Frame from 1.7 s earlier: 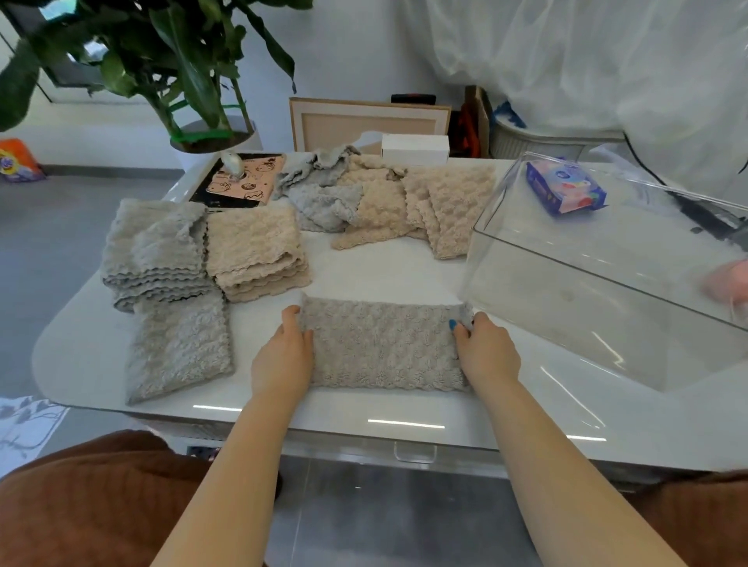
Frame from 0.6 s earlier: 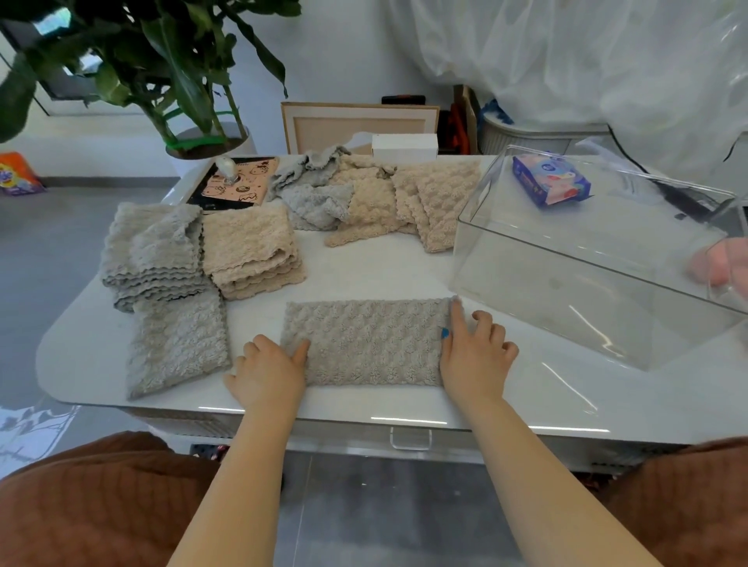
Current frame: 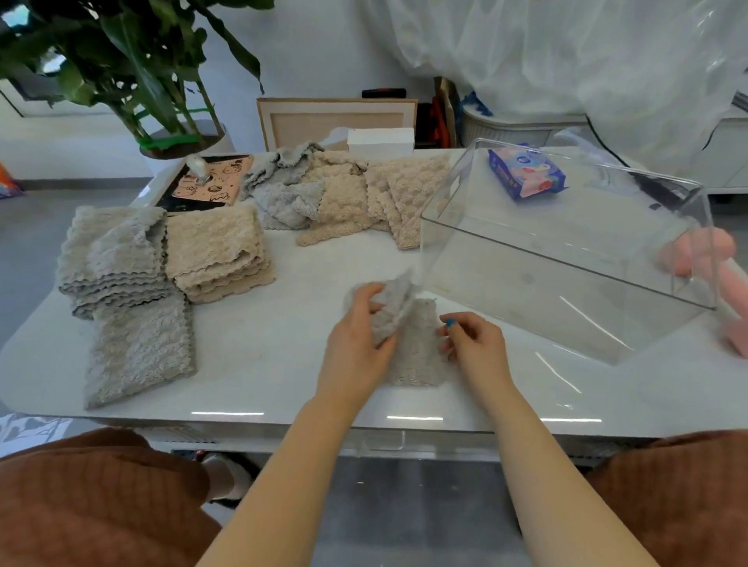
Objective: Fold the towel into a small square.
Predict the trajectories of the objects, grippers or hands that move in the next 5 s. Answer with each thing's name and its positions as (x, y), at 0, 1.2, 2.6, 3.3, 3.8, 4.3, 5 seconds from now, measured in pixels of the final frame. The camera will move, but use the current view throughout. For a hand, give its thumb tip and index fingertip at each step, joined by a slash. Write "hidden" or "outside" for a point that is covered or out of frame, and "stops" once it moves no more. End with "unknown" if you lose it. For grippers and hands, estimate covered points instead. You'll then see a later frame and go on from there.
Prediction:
grey textured towel: (400, 333) (389, 334) (153, 334) (141, 339) stops
beige textured towel: (339, 209) (339, 209) (339, 209) (339, 209) (345, 204) (344, 208) (329, 270)
left hand: (400, 325)/(383, 284) (366, 317)/(331, 317) (103, 351)/(97, 324) (325, 274)/(333, 253) (333, 235)/(335, 237) (324, 240)/(324, 242) (344, 325)/(326, 316)
right hand: (453, 325)/(440, 324) (421, 325)/(439, 345) (228, 341)/(211, 317) (392, 310)/(384, 303) (393, 309)/(385, 296) (394, 309)/(386, 296) (373, 300)/(374, 298)

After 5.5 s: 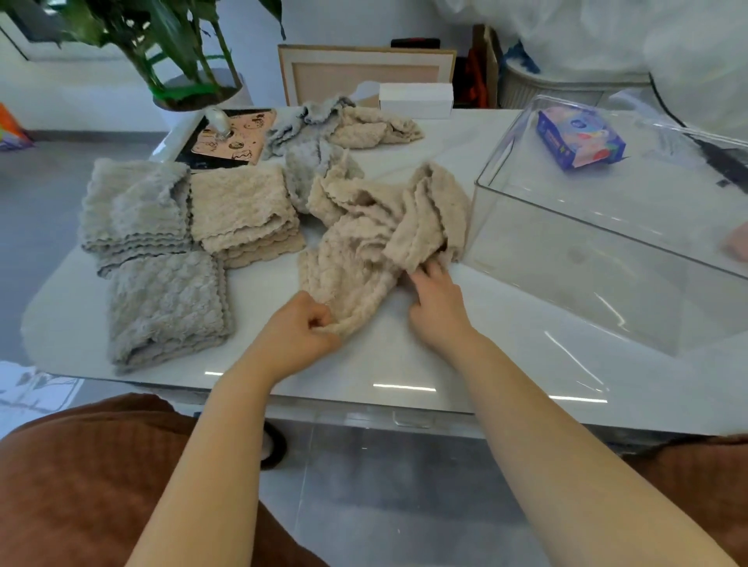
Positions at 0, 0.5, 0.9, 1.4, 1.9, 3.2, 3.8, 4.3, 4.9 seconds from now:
beige textured towel: (348, 271) (348, 287) (371, 298) (383, 330) (385, 344) (405, 339) (413, 329) (390, 330) (392, 335)
left hand: (336, 341)/(316, 341) (340, 319)/(316, 289) (381, 359)/(384, 315) (309, 305)/(302, 289) (291, 364)/(331, 344) (318, 310)/(305, 294) (331, 331)/(335, 338) (303, 308)/(300, 336) (302, 308)/(296, 333)
right hand: (420, 299)/(402, 258) (374, 297)/(373, 265) (374, 275)/(385, 262) (464, 320)/(474, 312) (481, 346)/(447, 319) (480, 354)/(472, 301) (493, 306)/(500, 322) (468, 300)/(479, 302) (484, 311)/(487, 318)

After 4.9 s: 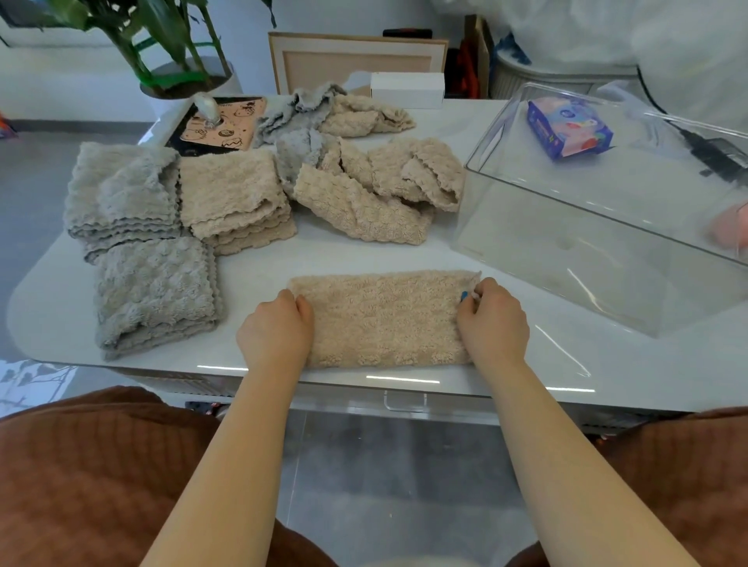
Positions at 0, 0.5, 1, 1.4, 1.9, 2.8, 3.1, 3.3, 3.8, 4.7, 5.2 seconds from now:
beige textured towel: (383, 319) (382, 319) (388, 319) (384, 319) (400, 319) (439, 314) (421, 319) (363, 296) (255, 275) (251, 280) (251, 280)
beige textured towel: (359, 209) (359, 209) (359, 209) (359, 209) (359, 209) (359, 209) (359, 209) (359, 209) (359, 209) (363, 266) (367, 279)
left hand: (293, 292)/(288, 318) (295, 293)/(287, 314) (349, 297)/(342, 268) (345, 312)/(309, 286) (337, 288)/(327, 272) (423, 315)/(413, 278) (404, 300)/(359, 280) (336, 281)/(297, 258) (226, 287)/(228, 265) (324, 264)/(323, 261) (341, 304)/(346, 305)
right hand: (474, 295)/(476, 302) (474, 288)/(476, 293) (435, 287)/(433, 267) (429, 306)/(441, 272) (464, 296)/(455, 293) (478, 300)/(482, 301) (446, 311)/(459, 314) (397, 287)/(404, 277) (293, 271)/(272, 270) (406, 293)/(386, 300) (449, 295)/(427, 284)

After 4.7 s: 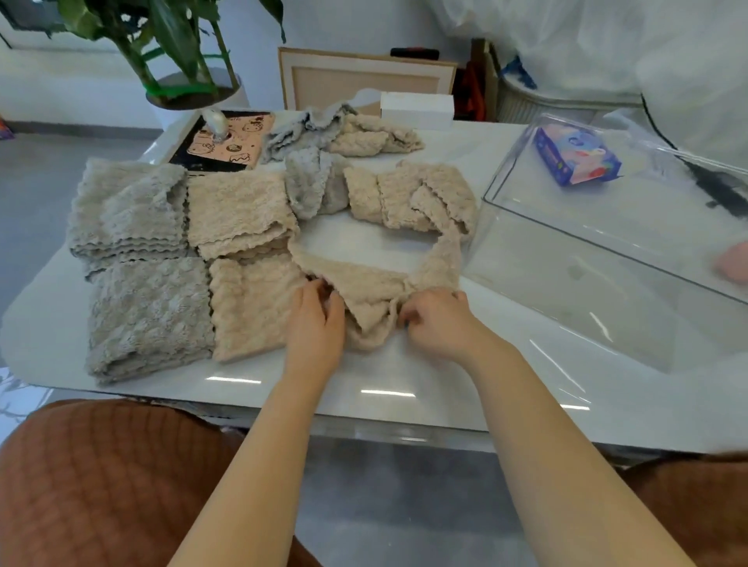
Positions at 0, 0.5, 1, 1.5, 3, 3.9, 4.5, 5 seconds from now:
beige textured towel: (374, 292) (377, 306) (427, 337) (440, 338) (436, 349) (416, 334) (421, 343) (467, 349)
left hand: (335, 291)/(333, 286) (351, 332)/(357, 333) (423, 315)/(433, 281) (408, 454)/(422, 345) (341, 316)/(342, 334) (343, 306)/(332, 291) (364, 353)/(328, 312) (519, 375)/(489, 308)
right hand: (418, 322)/(397, 328) (461, 325)/(439, 313) (496, 391)/(461, 343) (503, 339)/(502, 318) (512, 337)/(531, 348) (495, 295)/(511, 302) (509, 339)/(498, 325) (513, 308)/(483, 340)

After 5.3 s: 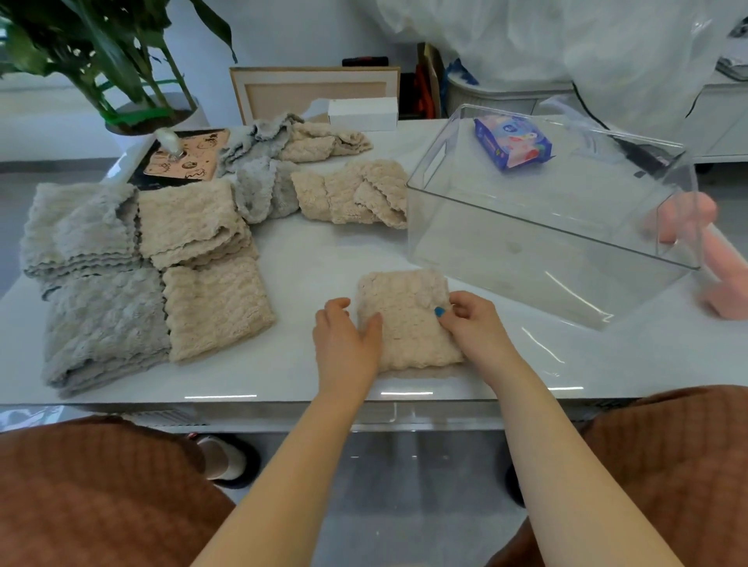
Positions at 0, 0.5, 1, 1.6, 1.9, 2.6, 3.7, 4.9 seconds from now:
beige textured towel: (408, 319) (359, 302) (217, 296) stops
beige textured towel: (370, 193) (370, 193) (370, 193) (367, 190) (371, 200) (355, 265) (376, 295) (365, 340)
left hand: (377, 313)/(348, 298) (325, 304)/(318, 289) (188, 313)/(181, 290) (239, 286)/(230, 258) (310, 288)/(314, 268) (346, 291)/(347, 304) (367, 291)/(370, 307) (301, 395)/(304, 392)
right hand: (441, 313)/(432, 310) (383, 294)/(403, 272) (256, 292)/(235, 283) (363, 249)/(363, 239) (379, 255)/(380, 261) (398, 316)/(403, 317) (441, 338)/(444, 339) (487, 397)/(469, 384)

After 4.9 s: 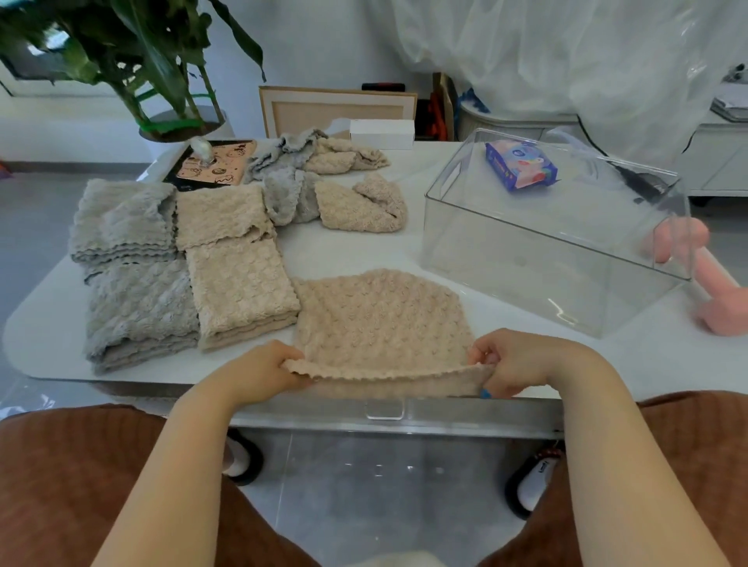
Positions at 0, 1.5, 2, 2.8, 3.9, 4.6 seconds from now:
left hand: (321, 381)/(324, 379) (319, 326)/(316, 334) (330, 321)/(318, 332) (313, 305)/(309, 319) (308, 355)/(305, 341) (353, 338)/(317, 312)
right hand: (494, 391)/(478, 379) (468, 317)/(475, 327) (470, 329)/(469, 318) (474, 299)/(476, 301) (490, 348)/(479, 324) (458, 336)/(485, 323)

